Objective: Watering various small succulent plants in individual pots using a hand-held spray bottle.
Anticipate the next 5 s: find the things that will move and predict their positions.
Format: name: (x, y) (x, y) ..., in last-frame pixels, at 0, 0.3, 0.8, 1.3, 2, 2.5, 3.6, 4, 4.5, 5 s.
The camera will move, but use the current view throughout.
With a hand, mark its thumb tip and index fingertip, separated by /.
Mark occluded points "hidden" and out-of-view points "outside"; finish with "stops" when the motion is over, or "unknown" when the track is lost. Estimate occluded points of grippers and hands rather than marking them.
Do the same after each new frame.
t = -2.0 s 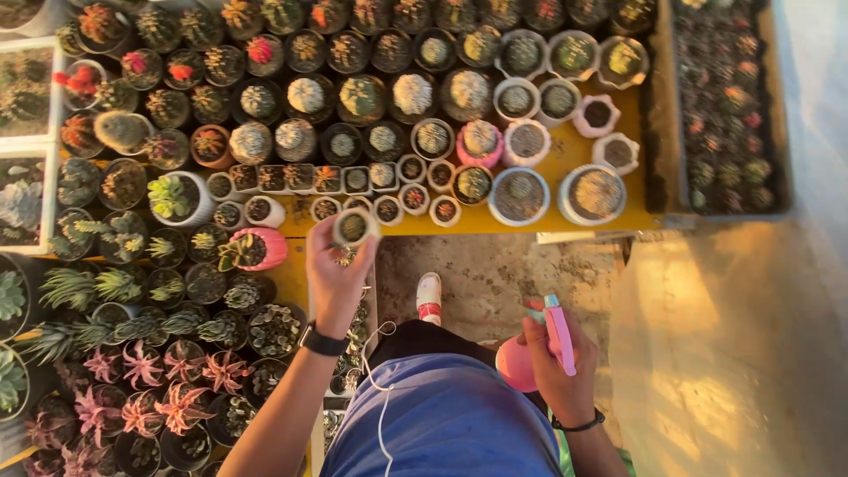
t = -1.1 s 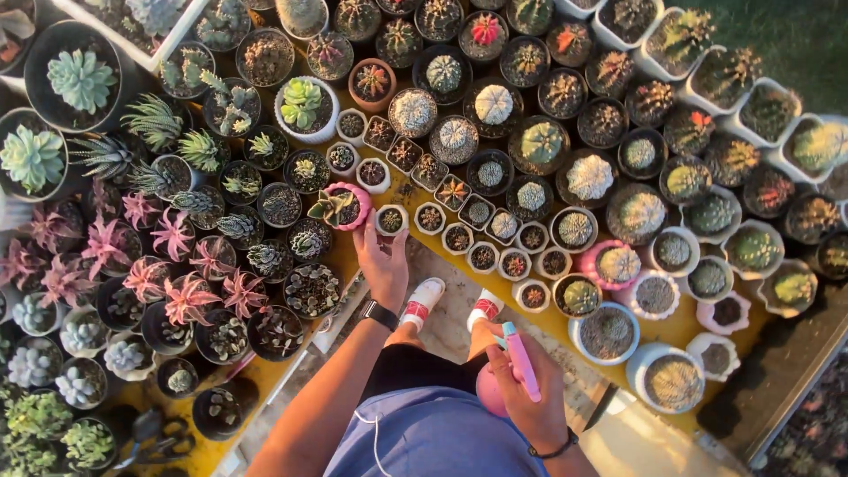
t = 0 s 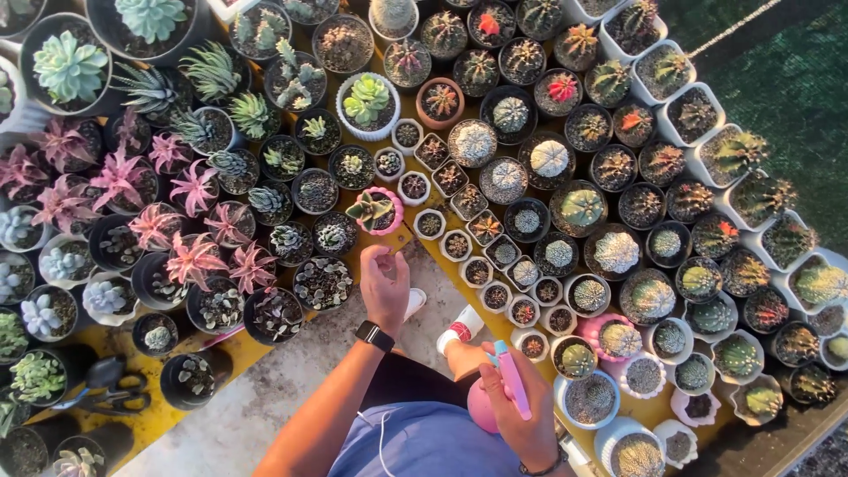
pink ribbed pot with succulent: (378, 211) (378, 211) (378, 211) (378, 211) (378, 211) (378, 211) (383, 230) (383, 252) (429, 282) (580, 410)
pink spray bottle: (500, 392) (486, 369) (473, 350) (478, 354) (487, 356) (480, 344) (471, 338) (473, 329) (500, 370) outside
left hand: (399, 255)/(389, 251) (385, 235)/(384, 242) (374, 229)/(392, 239) (372, 234)/(391, 251) (408, 258)/(376, 243) (406, 251)/(362, 236) (402, 231)/(369, 219) (400, 254)/(374, 234) (444, 310)/(415, 268) (563, 457)/(570, 389)
right hand: (486, 365)/(486, 349) (471, 344)/(473, 324) (455, 323)/(455, 312) (460, 327)/(462, 324) (467, 333)/(467, 323) (457, 322)/(455, 309) (449, 319)/(447, 308) (453, 308)/(451, 294) (485, 341)/(484, 325) outside

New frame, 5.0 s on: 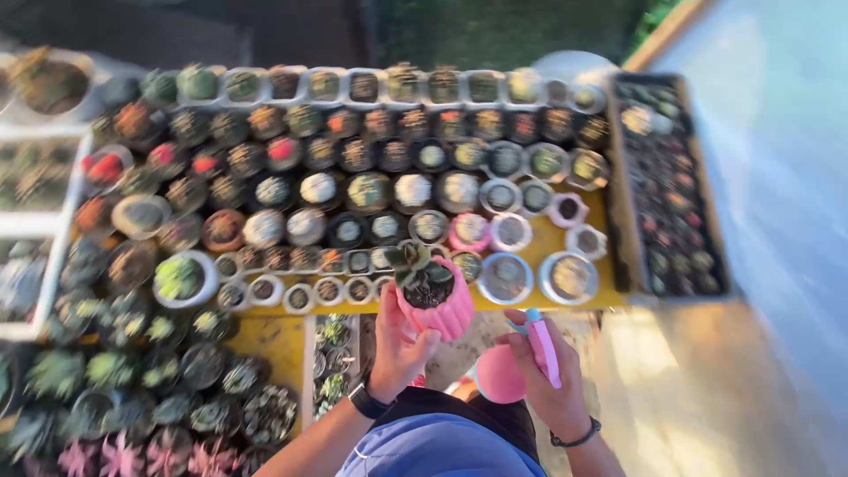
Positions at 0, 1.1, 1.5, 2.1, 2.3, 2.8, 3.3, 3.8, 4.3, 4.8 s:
pink ribbed pot with succulent: (432, 293) (774, 462) outside outside outside outside (733, 466) (727, 456) (722, 452) (708, 450)
pink spray bottle: (519, 362) outside outside outside outside outside outside outside outside outside
left hand: (435, 328)/(419, 289) (798, 444)/outside (788, 460)/outside (777, 465)/outside outside (775, 467)/outside (760, 453)/outside (758, 444)/outside (756, 435)/outside (739, 418)/(737, 465)
right hand: (514, 337)/(509, 315) outside outside outside outside outside outside outside outside outside

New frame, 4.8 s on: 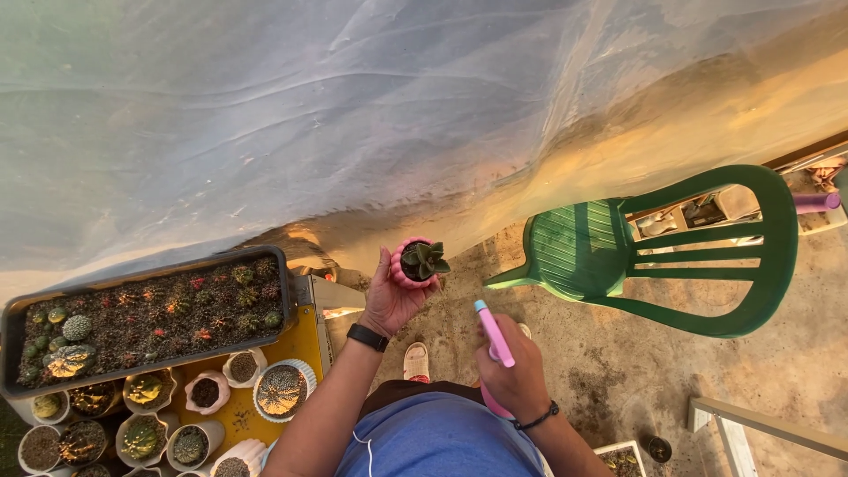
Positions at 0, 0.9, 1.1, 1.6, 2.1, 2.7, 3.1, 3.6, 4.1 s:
pink ribbed pot with succulent: (417, 262) (409, 269) (410, 272) (416, 269) (421, 263) (424, 246) (421, 252) (431, 258) (429, 268)
pink spray bottle: (496, 351) (480, 352) (508, 348) (464, 362) (503, 347) (479, 336) (515, 309) (477, 337) (482, 325)
left hand: (382, 247)/(424, 241) (385, 246)/(434, 261) (387, 247)/(430, 258) (392, 250)/(427, 248) (397, 244)/(437, 256) (401, 234)/(441, 248) (402, 239)/(446, 249) (415, 239)/(451, 248) (416, 248)/(440, 256)
right hand: (485, 345)/(479, 330) (477, 359)/(459, 330) (503, 344)/(494, 329) (468, 375)/(450, 345) (493, 337)/(491, 328) (483, 349)/(461, 320) (507, 312)/(490, 297) (477, 350)/(459, 324) (486, 334)/(466, 323)

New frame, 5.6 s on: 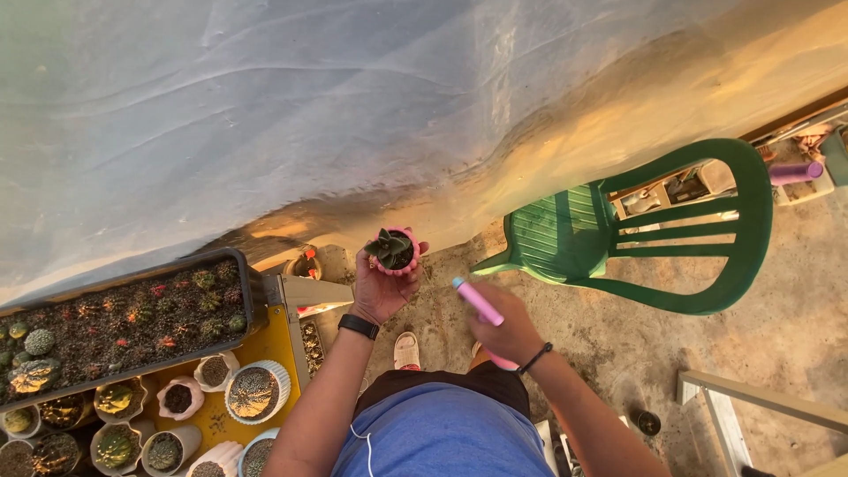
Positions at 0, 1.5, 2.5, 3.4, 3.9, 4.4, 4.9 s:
pink ribbed pot with succulent: (394, 250) (377, 252) (396, 245) (393, 256) (393, 262) (408, 259) (400, 258)
pink spray bottle: (485, 314) (422, 347) (471, 309) (456, 326) (444, 336) (453, 342) (454, 332)
left hand: (367, 239)/(413, 234) (353, 239)/(399, 232) (374, 229)/(416, 223) (376, 238)/(410, 232) (379, 240)/(411, 248) (384, 233)/(425, 240) (377, 236)/(424, 248)
right hand: (474, 318)/(460, 301) (423, 355)/(403, 336) (467, 315)/(447, 295) (442, 330)/(438, 318) (426, 335)/(430, 335) (433, 342)/(436, 328) (436, 333)/(438, 322)

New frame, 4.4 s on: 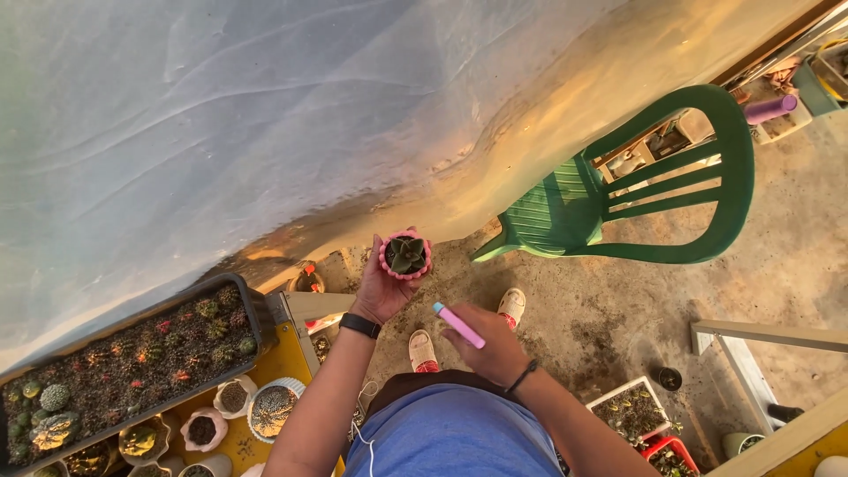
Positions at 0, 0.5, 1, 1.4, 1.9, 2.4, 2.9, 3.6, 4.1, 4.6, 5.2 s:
pink ribbed pot with succulent: (405, 256) (397, 256) (392, 248) (408, 253) (397, 249) (390, 255) (385, 253) (406, 255) (404, 253) (411, 259) (444, 262)
pink spray bottle: (462, 329) (462, 318) (467, 317) (468, 311) (508, 293) (447, 325) (513, 262) (541, 289) (495, 314) (545, 288) (546, 300)
left hand: (377, 234)/(419, 234) (371, 239)/(419, 242) (366, 233)/(416, 223) (381, 231)/(426, 229) (373, 242)/(409, 234) (367, 235)/(407, 230) (364, 234)/(403, 228) (386, 237)/(429, 231) (380, 240)/(430, 235) (385, 247)/(430, 233) (417, 251)/(457, 233)
right hand: (443, 332)/(443, 318) (445, 322)/(445, 312) (449, 325)/(443, 314) (448, 318)/(447, 306) (476, 283)/(482, 272) (430, 330)/(428, 316) (542, 198)/(529, 197) (602, 228)/(566, 213) (467, 312)/(464, 305) (513, 259)/(522, 258) (525, 305)/(521, 298)

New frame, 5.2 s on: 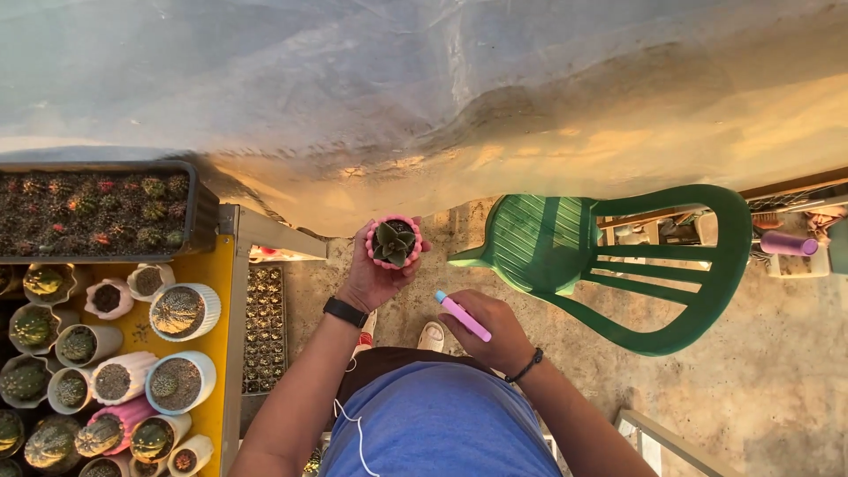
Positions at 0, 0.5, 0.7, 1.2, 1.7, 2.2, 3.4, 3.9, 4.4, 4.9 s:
pink ribbed pot with succulent: (394, 242) (405, 246) (406, 241) (395, 248) (395, 234) (382, 232) (397, 237) (384, 228) (389, 232) (392, 236)
pink spray bottle: (465, 319) (521, 294) (483, 314) (473, 300) (478, 307) (446, 296) (414, 307) (429, 315) (441, 316) (445, 310)
left hand: (372, 220)/(420, 221) (386, 221)/(434, 229) (387, 223)/(434, 229) (377, 215)/(421, 227) (379, 209)/(420, 222) (371, 205)/(407, 222) (384, 213)/(405, 227) (371, 206)/(403, 222) (378, 209)/(399, 224) (379, 213)/(400, 228)
right hand: (444, 315)/(444, 307) (494, 273)/(502, 266) (461, 314)/(465, 302) (453, 297)/(458, 294) (455, 290)/(463, 281) (427, 273)/(433, 263) (386, 295)/(397, 289) (405, 306)/(409, 298) (411, 305)/(420, 301) (409, 304)/(426, 300)

